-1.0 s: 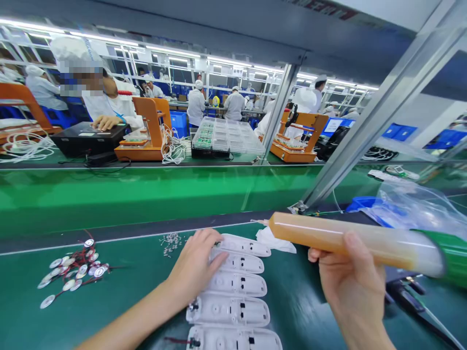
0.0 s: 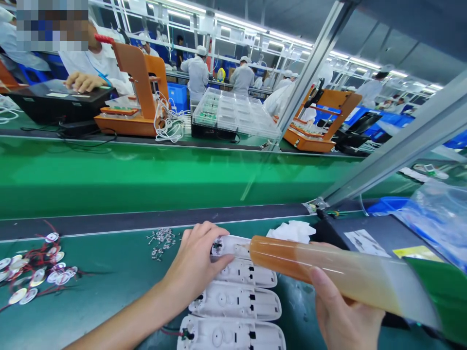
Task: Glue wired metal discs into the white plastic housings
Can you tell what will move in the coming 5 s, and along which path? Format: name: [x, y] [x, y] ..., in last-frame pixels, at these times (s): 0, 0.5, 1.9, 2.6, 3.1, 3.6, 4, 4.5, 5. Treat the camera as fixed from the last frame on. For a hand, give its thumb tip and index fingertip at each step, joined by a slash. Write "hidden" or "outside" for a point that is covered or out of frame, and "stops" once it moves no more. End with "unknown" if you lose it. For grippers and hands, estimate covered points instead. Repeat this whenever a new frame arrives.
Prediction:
large tube of amber glue: [343, 275] [340, 278] [336, 276] [340, 272] [343, 272] [368, 292] [333, 299] [334, 299] [340, 303]
left hand: [226, 253]/[229, 236] [227, 255]/[232, 237] [226, 254]/[232, 237] [226, 254]/[232, 238] [226, 254]/[231, 237] [207, 278]/[215, 253] [210, 273]/[219, 255] stops
right hand: [312, 257]/[319, 245] [304, 262]/[315, 249] [304, 262]/[313, 249] [307, 255]/[319, 248] [310, 255]/[320, 248] [346, 283]/[349, 267] [298, 285]/[312, 267] [296, 281]/[308, 267] [296, 283]/[316, 268]

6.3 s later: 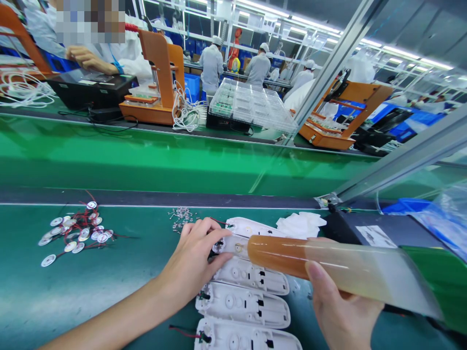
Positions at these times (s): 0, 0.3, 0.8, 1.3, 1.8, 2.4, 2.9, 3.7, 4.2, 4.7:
large tube of amber glue: [343, 268] [343, 269] [351, 268] [420, 273] [398, 314] [356, 306] [361, 303] [355, 297] [357, 297] [360, 312]
left hand: [223, 250]/[232, 235] [223, 249]/[232, 234] [223, 250]/[232, 235] [224, 252]/[231, 229] [220, 276]/[232, 258] [220, 275]/[233, 258] [220, 275]/[233, 259] [221, 276]/[232, 258] [220, 276]/[232, 258] [214, 305]/[228, 277]
right hand: [307, 251]/[319, 244] [308, 252]/[320, 244] [317, 252]/[326, 246] [444, 270]/[392, 244] [368, 297]/[360, 270] [306, 283]/[322, 264] [306, 282]/[322, 269] [303, 276]/[324, 265] [308, 276]/[321, 262] unknown

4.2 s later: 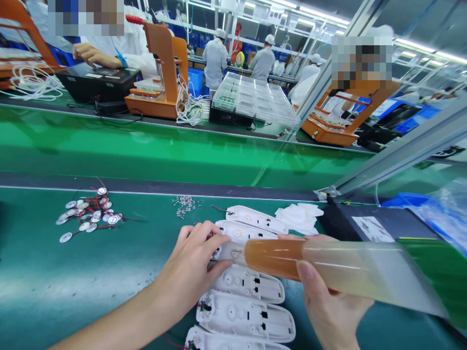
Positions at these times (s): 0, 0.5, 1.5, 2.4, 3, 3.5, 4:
large tube of amber glue: [343, 268] [345, 280] [348, 306] [346, 301] [347, 295] [339, 286] [335, 267]
left hand: [220, 257]/[232, 241] [214, 281]/[227, 257] [213, 280]/[226, 264] stops

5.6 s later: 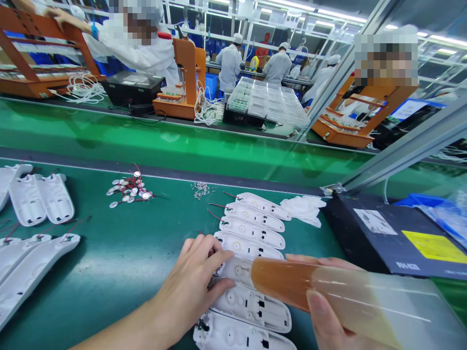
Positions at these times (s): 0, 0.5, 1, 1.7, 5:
large tube of amber glue: [350, 300] [350, 296] [344, 288] [358, 287] [350, 317]
left hand: [222, 273]/[237, 256] [223, 274]/[236, 256] [223, 273]/[236, 255] [222, 275]/[235, 256] outside/[232, 301]
right hand: [307, 278]/[322, 263] [312, 279]/[323, 262] [306, 271]/[317, 258] [315, 271]/[325, 259] [317, 308]/[320, 279]

